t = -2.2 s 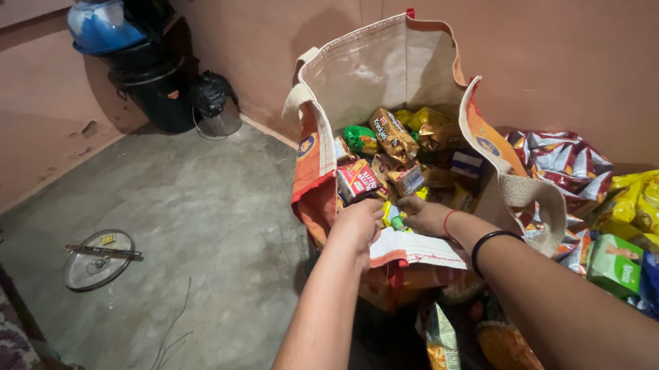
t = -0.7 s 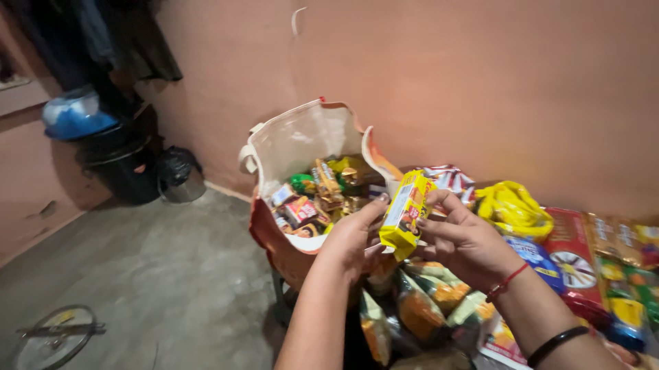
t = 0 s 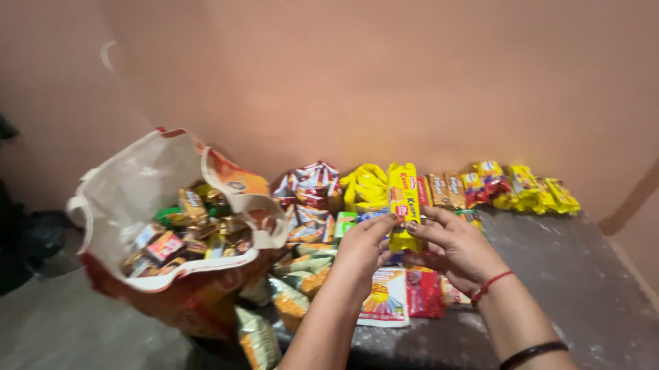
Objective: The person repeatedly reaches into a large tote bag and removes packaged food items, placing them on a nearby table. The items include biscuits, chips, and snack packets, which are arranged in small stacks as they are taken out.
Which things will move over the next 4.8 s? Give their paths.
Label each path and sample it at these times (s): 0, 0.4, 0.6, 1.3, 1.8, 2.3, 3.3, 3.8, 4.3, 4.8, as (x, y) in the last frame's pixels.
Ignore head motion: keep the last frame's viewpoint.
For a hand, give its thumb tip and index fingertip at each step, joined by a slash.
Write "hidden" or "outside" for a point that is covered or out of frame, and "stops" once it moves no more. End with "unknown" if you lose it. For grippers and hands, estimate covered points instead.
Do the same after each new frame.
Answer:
yellow biscuit packet: (404, 208) (506, 215) (551, 205) (550, 199) (542, 202) (536, 192) stops
left hand: (390, 220)/(395, 220) (453, 212)/(455, 214) (475, 197)/(468, 200) (486, 194)/(478, 194) (478, 195)/(471, 197) (479, 186)/(474, 186) (284, 164)/(287, 157) (202, 231)/(195, 229) (183, 252)/(185, 248) (192, 254)/(196, 249)
right hand: (420, 226)/(415, 211) (518, 231)/(510, 225) (564, 220)/(557, 217) (561, 201)/(561, 202) (552, 202)/(549, 200) (542, 185)/(547, 190) (306, 197)/(303, 198) (236, 255)/(245, 258) (244, 253)/(251, 247) (238, 272)/(251, 246)

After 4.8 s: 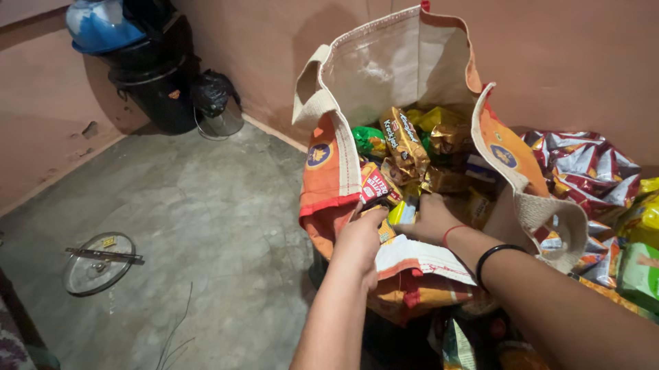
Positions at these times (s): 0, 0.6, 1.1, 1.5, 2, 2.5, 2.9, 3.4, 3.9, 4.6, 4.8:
yellow biscuit packet: (403, 211) (405, 205) (428, 191) (457, 207) outside hidden outside outside outside outside outside
left hand: (383, 207)/(383, 197) (390, 218)/(389, 214) (399, 228)/(385, 219) (399, 215)/(396, 208) outside/(654, 240) outside outside outside outside outside outside
right hand: (396, 229)/(420, 201) (393, 208)/(409, 217) (414, 190)/(419, 207) (463, 201)/(438, 206) outside unknown

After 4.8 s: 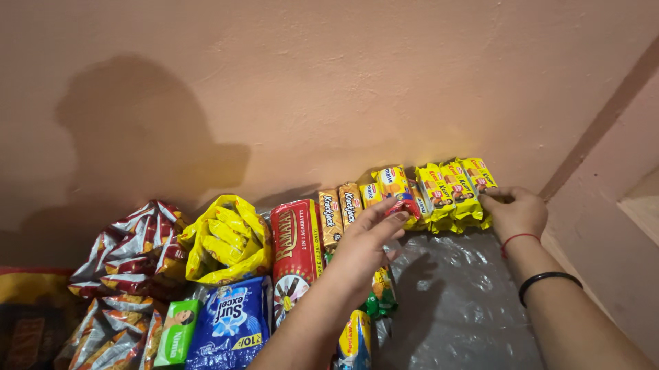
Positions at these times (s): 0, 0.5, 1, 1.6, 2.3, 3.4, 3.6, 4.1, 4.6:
yellow biscuit packet: (481, 186) (470, 208) stops
left hand: (399, 217)/(397, 202) (394, 216)/(398, 187) (241, 269)/(267, 201) outside outside outside outside outside outside
right hand: (481, 197)/(491, 193) (518, 178)/(518, 184) (371, 174)/(378, 172) outside outside outside (29, 366)/(13, 338) (10, 353)/(18, 322) outside

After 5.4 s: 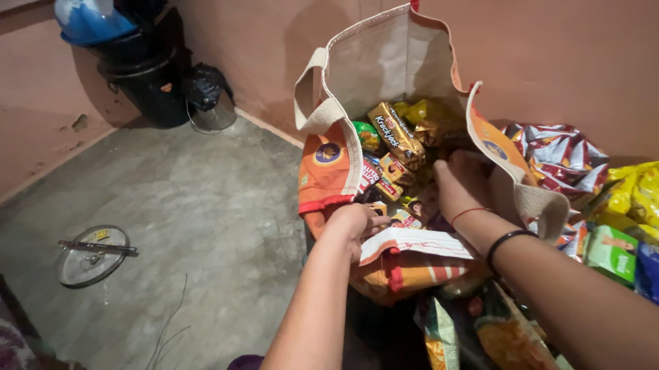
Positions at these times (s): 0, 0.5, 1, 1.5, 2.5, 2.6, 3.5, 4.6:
golden Krackjack biscuit packet: hidden (442, 178) (648, 214) outside outside outside outside outside
left hand: (373, 216)/(379, 214) (388, 190)/(394, 186) (591, 208)/(579, 192) outside outside outside outside outside
right hand: (441, 175)/(443, 171) (492, 188)/(505, 181) outside outside outside outside outside outside

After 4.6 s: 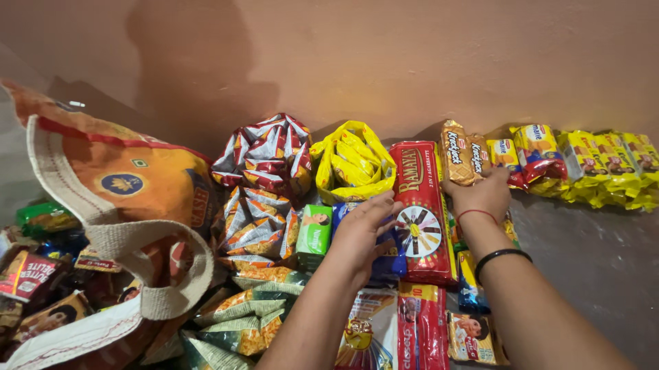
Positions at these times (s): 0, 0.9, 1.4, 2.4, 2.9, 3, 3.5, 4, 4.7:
golden Krackjack biscuit packet: (71, 202) (71, 202) (71, 202) (119, 183) outside outside (58, 287) (358, 238) (501, 143)
left hand: (388, 205)/(393, 196) (172, 185)/(192, 158) (16, 259)/(33, 234) (25, 252)/(36, 232) outside/(10, 232) outside/(2, 233) (88, 296)/(139, 272) (342, 263)/(343, 230) (419, 183)/(405, 171)
right hand: (446, 183)/(486, 175) (248, 180)/(261, 171) (104, 253)/(115, 235) (145, 214)/(124, 194) (20, 226)/(46, 178) outside/(34, 185) (123, 326)/(160, 260) (371, 282)/(397, 240) (495, 164)/(515, 168)

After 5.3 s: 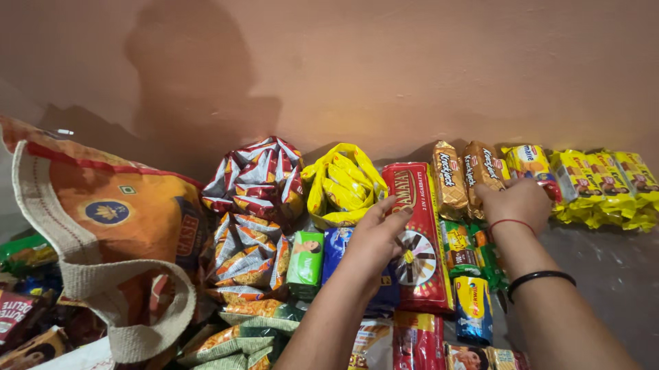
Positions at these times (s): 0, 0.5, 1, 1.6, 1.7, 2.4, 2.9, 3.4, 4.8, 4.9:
small beige biscuit packet: (84, 270) (84, 270) (84, 270) (84, 270) (84, 270) (84, 270) (102, 262) (111, 265) outside outside
left hand: (408, 211)/(396, 200) (403, 212)/(396, 200) (404, 209)/(402, 191) (131, 240)/(156, 208) (103, 255)/(122, 226) (12, 318)/(30, 294) (61, 308)/(72, 295) (83, 308)/(95, 296) (332, 354)/(342, 313) (355, 360)/(367, 320)
right hand: (478, 189)/(501, 196) (471, 196)/(498, 189) (471, 180)/(485, 171) (210, 227)/(218, 203) (138, 269)/(151, 243) (122, 305)/(127, 282) (131, 270)/(107, 243) (134, 267)/(117, 244) outside/(440, 353) outside/(513, 355)

